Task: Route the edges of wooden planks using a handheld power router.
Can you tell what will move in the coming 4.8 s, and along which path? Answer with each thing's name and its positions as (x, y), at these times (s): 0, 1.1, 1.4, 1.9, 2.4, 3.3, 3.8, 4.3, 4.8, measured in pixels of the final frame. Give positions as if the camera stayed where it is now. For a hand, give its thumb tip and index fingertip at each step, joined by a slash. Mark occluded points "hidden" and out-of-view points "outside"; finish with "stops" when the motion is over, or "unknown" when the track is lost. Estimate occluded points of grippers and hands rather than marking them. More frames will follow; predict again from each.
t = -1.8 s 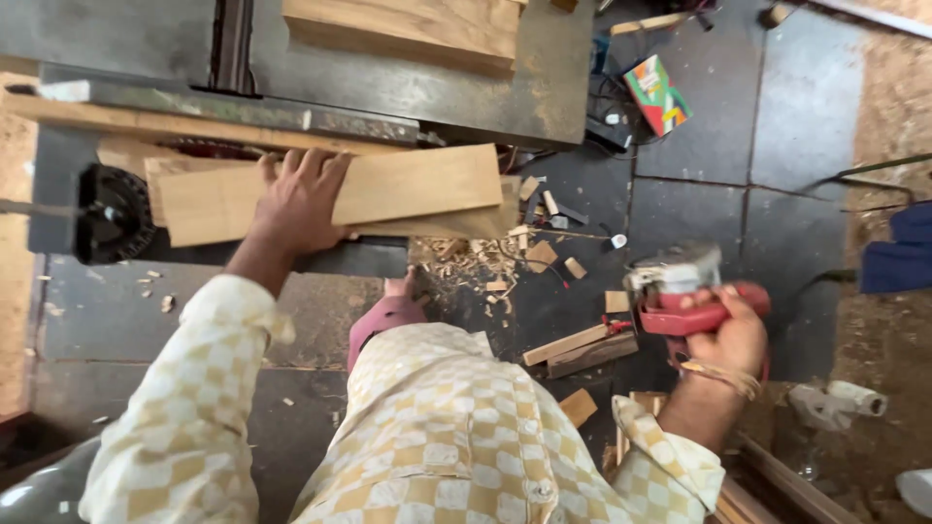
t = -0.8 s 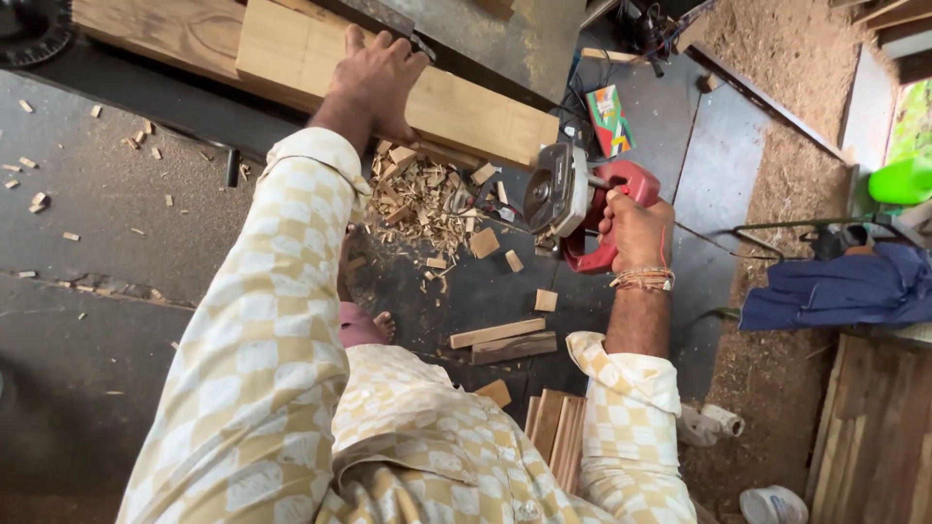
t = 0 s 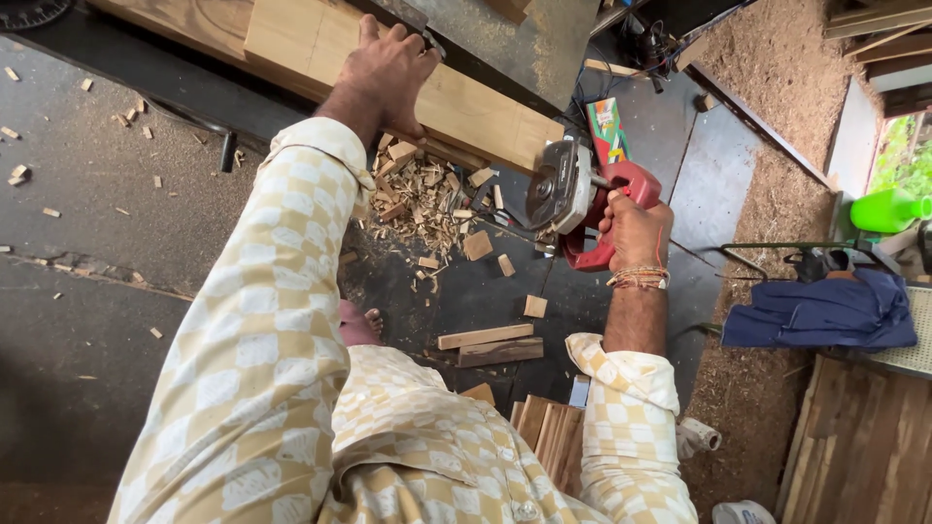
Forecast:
red handheld power router: (585, 201) (593, 188) (602, 175) (602, 169) (599, 149) (642, 286) (633, 302) (625, 315) (623, 291)
pale wooden plank: (408, 84) (408, 86) (408, 87) (405, 90) (392, 85) (391, 94) (399, 101) (398, 91) (392, 59)
left hand: (415, 146)/(431, 53) (418, 136)/(429, 57) (422, 127)/(429, 68) (422, 136)/(425, 72) (412, 137)/(426, 75) (407, 148)/(429, 68) (405, 150)/(430, 78) (418, 151)/(444, 93) (421, 122)/(386, 41)
right hand: (612, 192)/(613, 195) (617, 183)/(621, 184) (632, 173)/(639, 173) (631, 166)/(636, 167) (632, 145)/(641, 143) (686, 279)/(672, 288) unknown

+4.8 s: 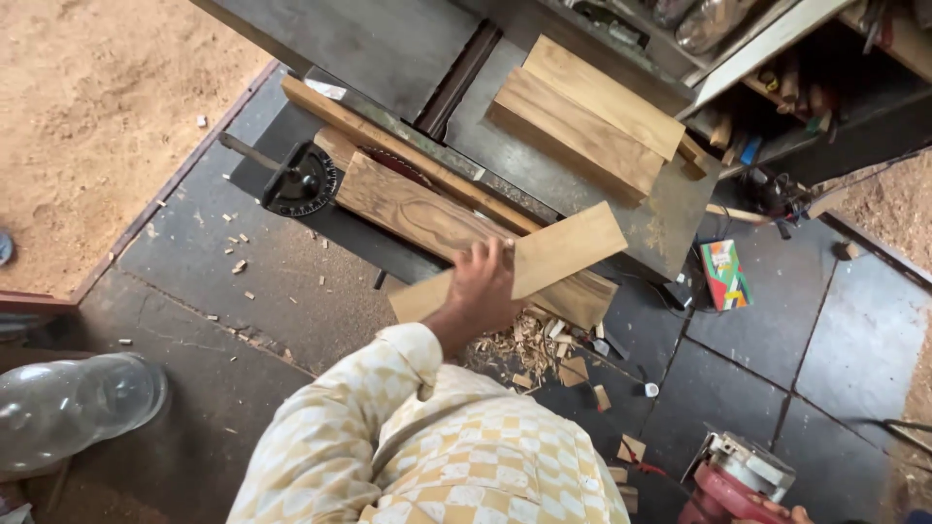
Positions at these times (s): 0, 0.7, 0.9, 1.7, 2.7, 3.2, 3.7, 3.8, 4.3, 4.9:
red handheld power router: (737, 483) outside outside (731, 512) (714, 488) (705, 471) (680, 419) (696, 421) (662, 376) (649, 361)
pale wooden plank: (510, 266) (528, 275) (545, 299) (489, 231) (489, 231) (489, 231) (489, 231) (493, 219) (509, 263) (519, 240)
left hand: (528, 308)/(507, 243) (503, 261)/(567, 265) (500, 289)/(583, 271) (573, 289)/(586, 240) unknown
right hand: (820, 493)/(776, 486) outside outside outside (768, 496)/(757, 502) (767, 475)/(747, 481) (710, 438)/(708, 428) (722, 429)/(728, 421) (700, 382)/(707, 372) (673, 356)/(678, 349)

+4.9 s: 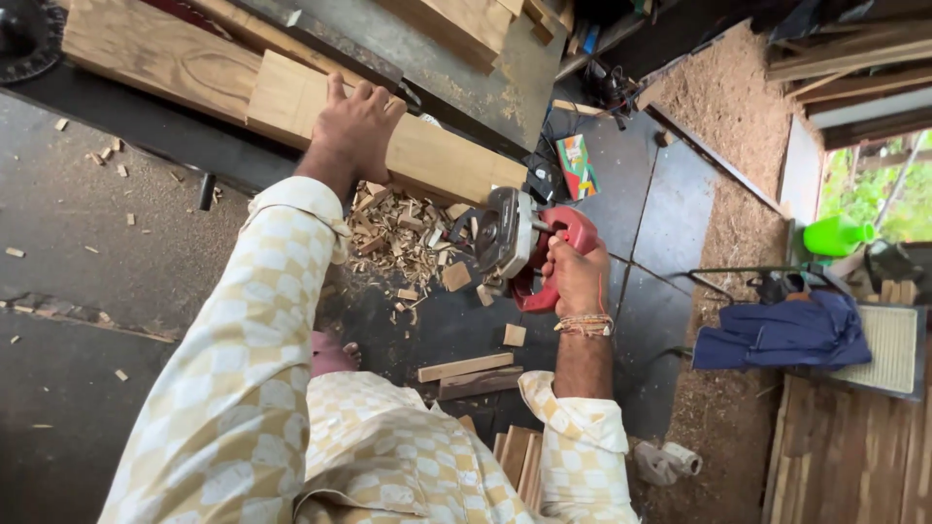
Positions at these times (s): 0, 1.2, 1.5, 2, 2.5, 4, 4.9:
red handheld power router: (532, 247) (534, 232) (531, 235) (536, 232) (544, 220) (555, 186) (553, 174)
right hand: (553, 238)/(557, 231) (560, 224)/(559, 225) (554, 234)/(555, 233) (560, 233)/(563, 228) (570, 223)/(575, 220) (577, 181)/(583, 175) (579, 171)/(585, 167)

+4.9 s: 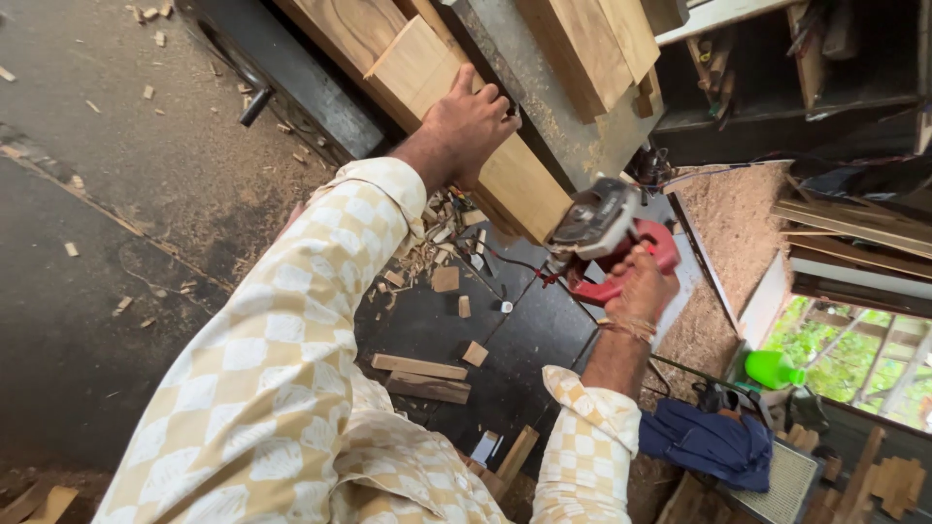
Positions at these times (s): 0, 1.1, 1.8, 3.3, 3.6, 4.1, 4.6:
red handheld power router: (609, 240) hidden (540, 416) (557, 296) (557, 291) (559, 287) (561, 279)
pale wooden plank: (469, 131) outside (617, 35) stops
dark-grained wooden plank: (357, 29) (357, 29) (412, 103) (415, 89) (416, 84) stops
left hand: (460, 181)/(508, 121) (546, 49)/(599, 2) (353, 168)/(401, 108) (406, 139)/(462, 94) (408, 129)/(451, 102) (409, 138)/(455, 101) (413, 147)/(462, 101)

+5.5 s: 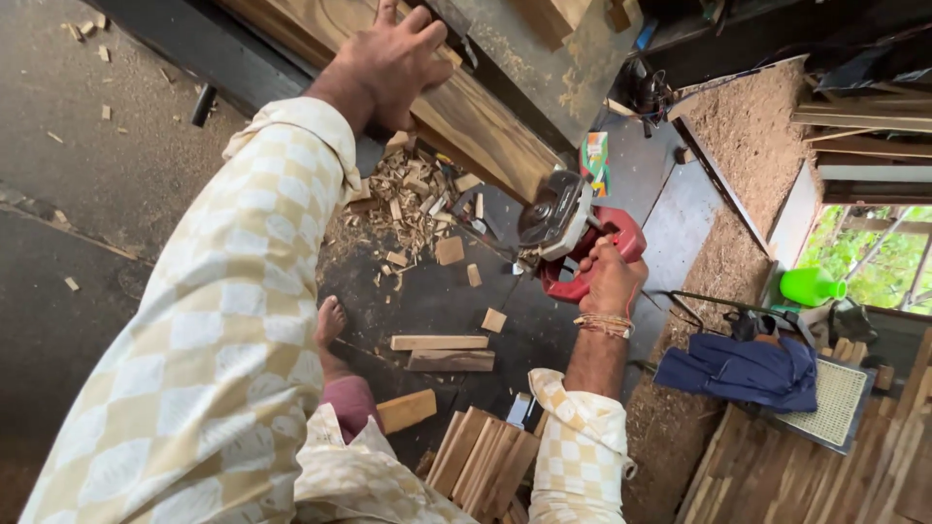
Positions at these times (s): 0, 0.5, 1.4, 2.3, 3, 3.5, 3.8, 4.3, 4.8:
red handheld power router: (575, 233) (582, 228) (590, 213) (594, 191) (601, 336) (579, 381) (565, 380) (555, 395) (557, 406)
dark-grained wooden plank: (408, 80) (420, 80) (429, 91) (408, 78) (370, 25) outside (322, 31) (340, 36) (371, 108)
left hand: (408, 126)/(441, 77) (410, 133)/(446, 81) (411, 132)/(451, 82) (401, 124)/(434, 82) (386, 125)/(435, 34) (425, 68)/outside (386, 40)/(319, 79) (382, 129)/(340, 80) (444, 186)/(491, 132)
right hand: (602, 241)/(604, 240) (606, 238)/(614, 231) (618, 223)/(623, 216) (620, 196)/(627, 188) (641, 343)/(637, 345) (615, 396)/(610, 402) (601, 393)/(595, 399) (590, 408)/(585, 412) (591, 422)/(594, 420)

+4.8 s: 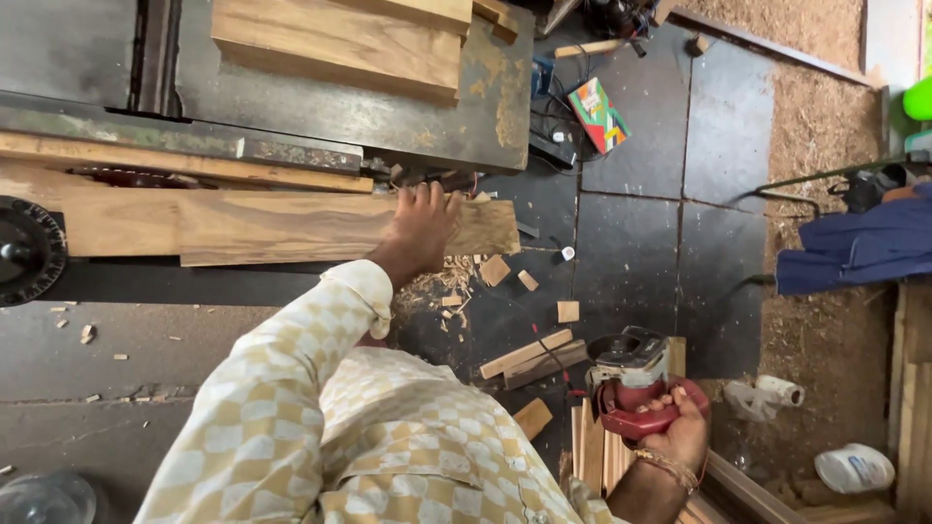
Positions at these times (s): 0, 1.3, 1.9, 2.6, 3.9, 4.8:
red handheld power router: (641, 386) (607, 314) (536, 275) (537, 255) (543, 244) (552, 221)
dark-grained wooden plank: (349, 227) (359, 222) (385, 184) (376, 189) (373, 180) (373, 169)
left hand: (435, 252)/(452, 190) (351, 262)/(328, 191) (383, 240)/(377, 148) (376, 235)/(370, 150) (384, 230)/(376, 148) (394, 226)/(382, 153)
right hand: (681, 390)/(684, 388) (649, 315)/(647, 300) (562, 261)/(564, 251) (560, 243)/(561, 241) (568, 243)/(572, 235) (579, 223)/(579, 213)

